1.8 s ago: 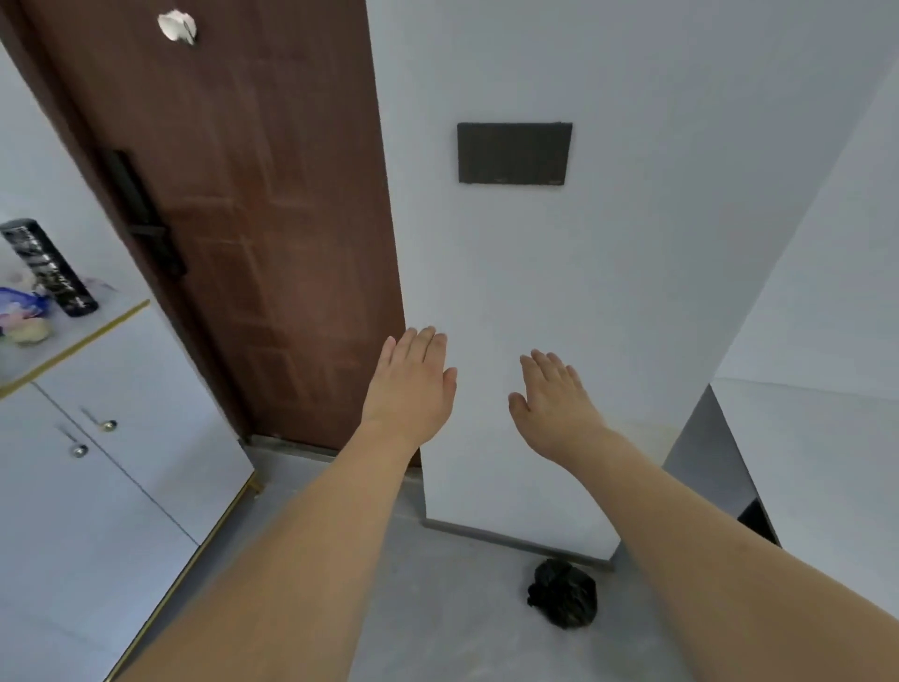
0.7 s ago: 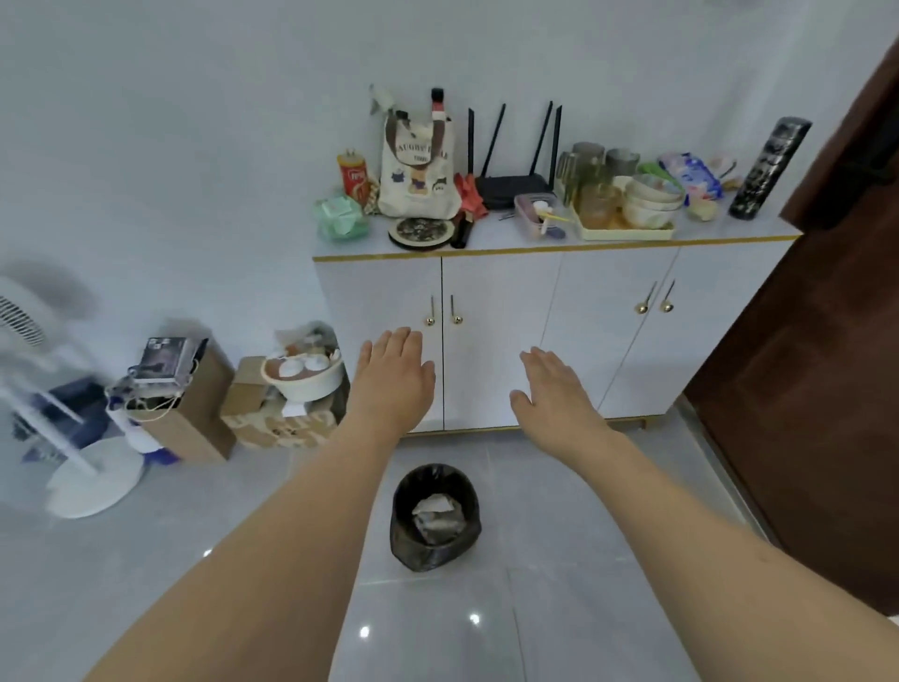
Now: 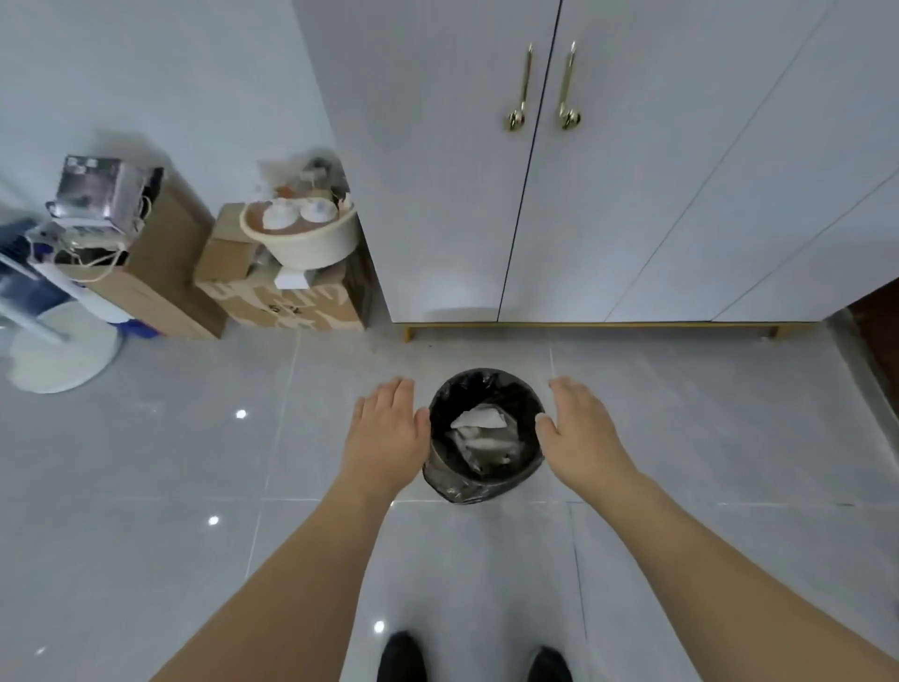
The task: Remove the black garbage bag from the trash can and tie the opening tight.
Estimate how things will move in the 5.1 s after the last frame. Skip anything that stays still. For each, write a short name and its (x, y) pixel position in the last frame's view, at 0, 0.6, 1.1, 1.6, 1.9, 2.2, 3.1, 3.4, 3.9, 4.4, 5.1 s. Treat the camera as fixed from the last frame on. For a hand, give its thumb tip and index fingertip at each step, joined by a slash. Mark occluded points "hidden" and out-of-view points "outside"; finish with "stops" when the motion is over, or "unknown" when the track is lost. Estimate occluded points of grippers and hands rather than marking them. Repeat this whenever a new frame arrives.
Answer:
black garbage bag: (483, 436) (483, 436) (483, 437) (486, 438) (487, 438) (488, 441) (431, 422) (346, 447) (342, 502) (391, 487) (385, 489)
left hand: (421, 405)/(408, 378) (406, 440)/(412, 441) (422, 456)/(438, 468) (427, 452)/(430, 457) (434, 414)/(435, 416) (439, 406)/(439, 410) (321, 385)/(319, 388) (227, 439)/(220, 444) (252, 534)/(253, 534) (368, 508)/(361, 493) (359, 504)/(337, 496)
right hand: (542, 411)/(548, 385) (564, 451)/(567, 448) (526, 472)/(522, 477) (538, 468)/(533, 471) (549, 439)/(546, 440) (556, 412)/(538, 418) (485, 346)/(457, 358) (367, 378)/(346, 401) (406, 425)/(408, 430) (425, 433)/(414, 421) (423, 438)/(422, 440)

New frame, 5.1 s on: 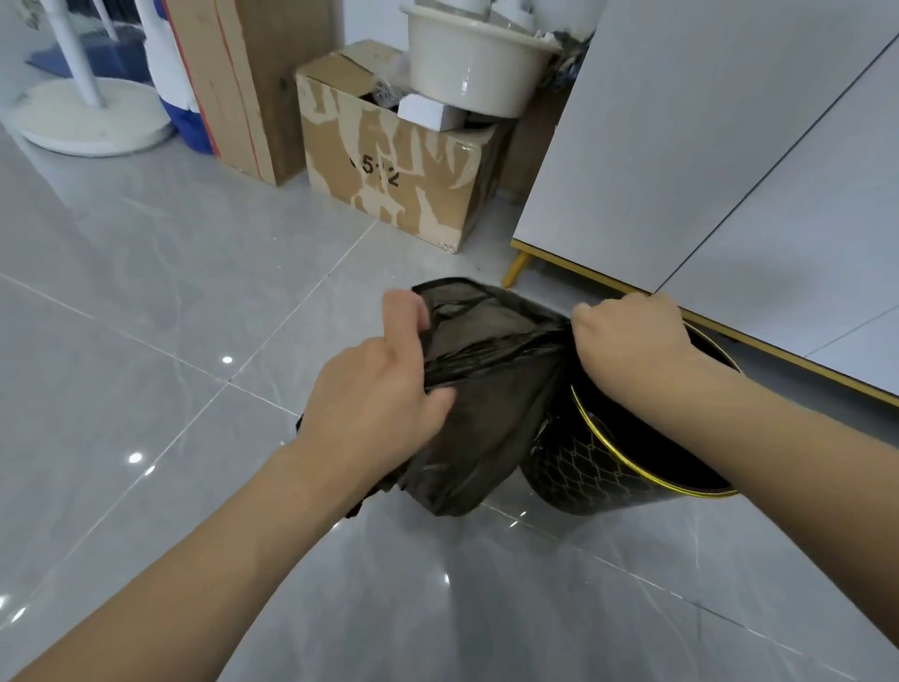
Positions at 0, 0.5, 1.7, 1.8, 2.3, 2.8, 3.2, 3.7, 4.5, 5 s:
black garbage bag: (480, 394) (485, 423) (414, 387) (410, 407) (424, 468) (434, 434) (457, 451) (464, 449) (445, 462) (456, 497)
left hand: (444, 376)/(420, 326) (387, 414)/(389, 421) (355, 427)/(332, 376) (321, 444)/(316, 374) (327, 505)/(324, 517) (364, 445)/(361, 456) (417, 503)/(393, 509) (397, 475)/(402, 462) (425, 419)/(444, 414) (443, 401)/(447, 401)
right hand: (594, 329)/(594, 329) (589, 346)/(581, 304) (454, 394)/(498, 359) (452, 435)/(512, 390) (440, 511)/(469, 576) (514, 413)/(506, 453) (535, 423)/(529, 404) (502, 417)/(502, 381) (430, 474)/(437, 453) (439, 469)/(455, 473)

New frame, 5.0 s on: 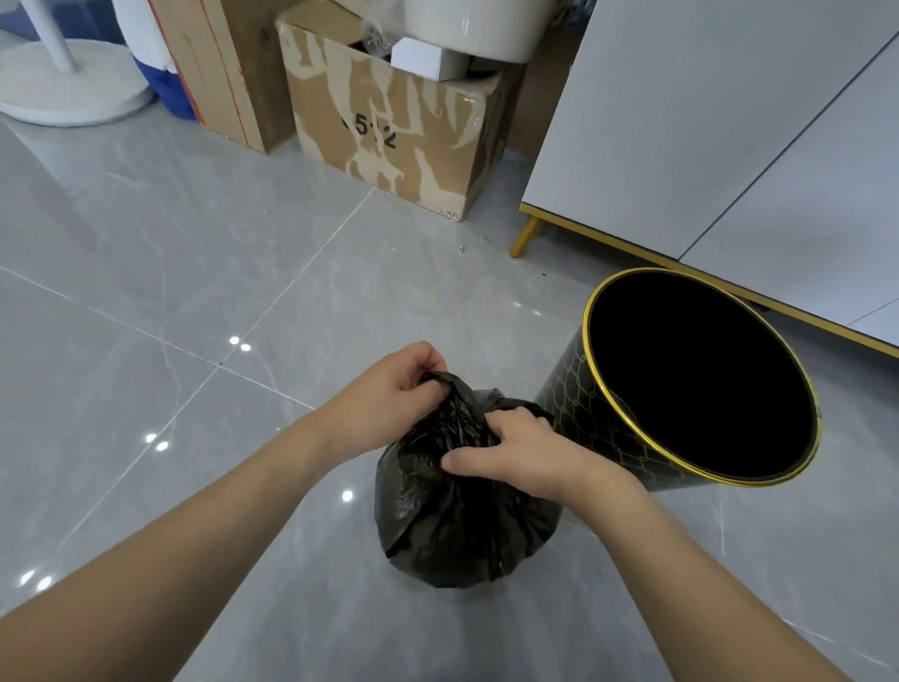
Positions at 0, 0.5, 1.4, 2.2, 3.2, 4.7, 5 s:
black garbage bag: (461, 492) (455, 470) (452, 502) (477, 513) (491, 522) (444, 473) (458, 524)
left hand: (445, 384)/(449, 384) (439, 396)/(438, 400) (469, 437)/(469, 396) (460, 471)/(472, 472) (443, 468)/(470, 468) (412, 397)/(408, 423) (435, 464)/(377, 484)
right hand: (440, 461)/(459, 465) (497, 447)/(496, 420) (507, 452)/(498, 435) (507, 444)/(478, 457) (510, 444)/(500, 465) (515, 437)/(533, 475) (507, 442)/(529, 490)

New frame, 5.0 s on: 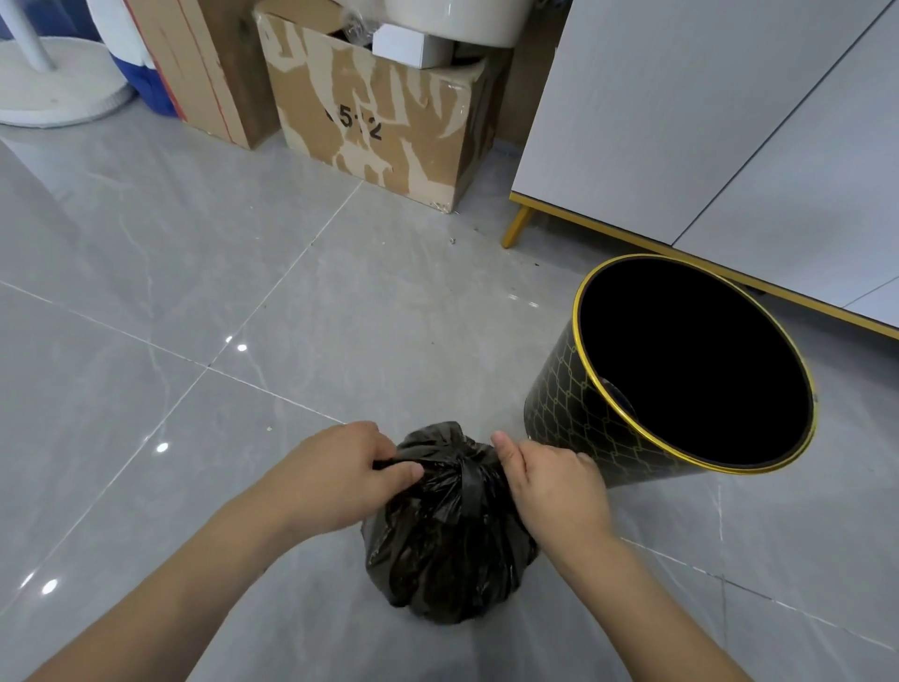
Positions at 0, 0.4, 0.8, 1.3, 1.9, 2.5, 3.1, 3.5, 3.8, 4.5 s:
black garbage bag: (449, 520) (414, 489) (435, 464) (453, 485) (459, 511) (467, 516) (464, 524) (466, 546) (465, 526) (467, 507)
left hand: (424, 460)/(364, 483) (347, 422)/(356, 435) (397, 418)/(377, 452) (439, 515)/(415, 531) (445, 480)/(437, 486) (443, 441)/(447, 453) (465, 492)/(472, 443) (453, 473)/(466, 469) (446, 466)/(473, 454) (444, 462)/(446, 452)
right hand: (498, 436)/(522, 484) (508, 485)/(549, 515) (500, 498)/(527, 549) (524, 461)/(503, 477) (480, 499)/(488, 519) (479, 488)/(485, 491) (485, 483)/(480, 474) (480, 481)/(480, 478) (476, 476)/(473, 469) (483, 487)/(467, 478)

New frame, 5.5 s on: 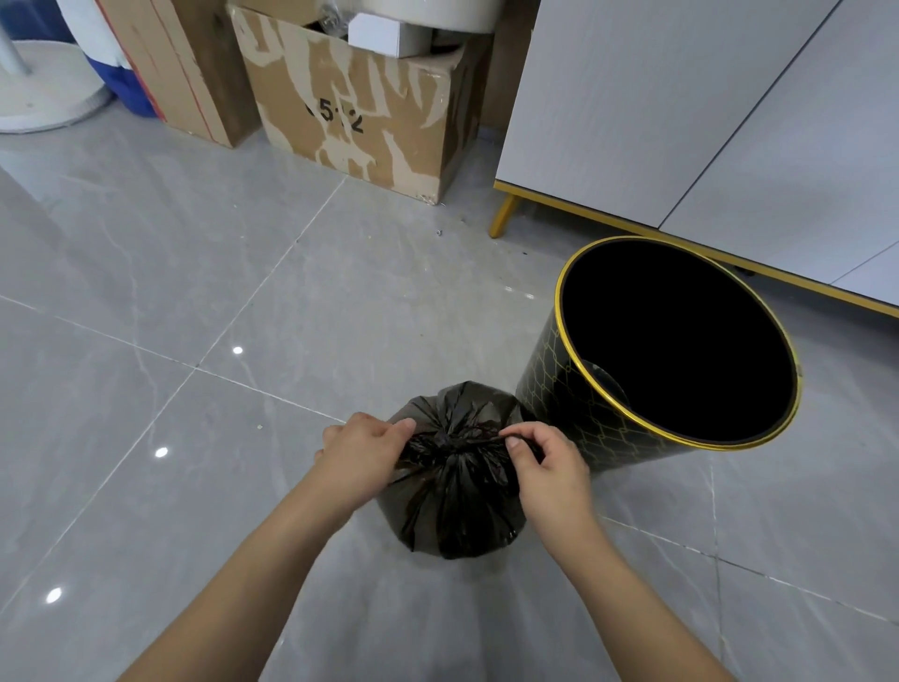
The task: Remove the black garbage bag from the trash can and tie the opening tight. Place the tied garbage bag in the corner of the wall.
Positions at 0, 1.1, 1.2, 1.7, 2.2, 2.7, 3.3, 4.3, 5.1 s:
black garbage bag: (455, 471) (459, 505) (496, 527) (801, 627) hidden hidden hidden outside hidden
left hand: (408, 413)/(393, 454) (432, 458)/(433, 459) (472, 475)/(473, 482) (777, 546)/(784, 575) unknown
right hand: (510, 437)/(497, 436) (515, 464)/(503, 467) (551, 478)/(532, 487) (860, 577)/(817, 585) unknown

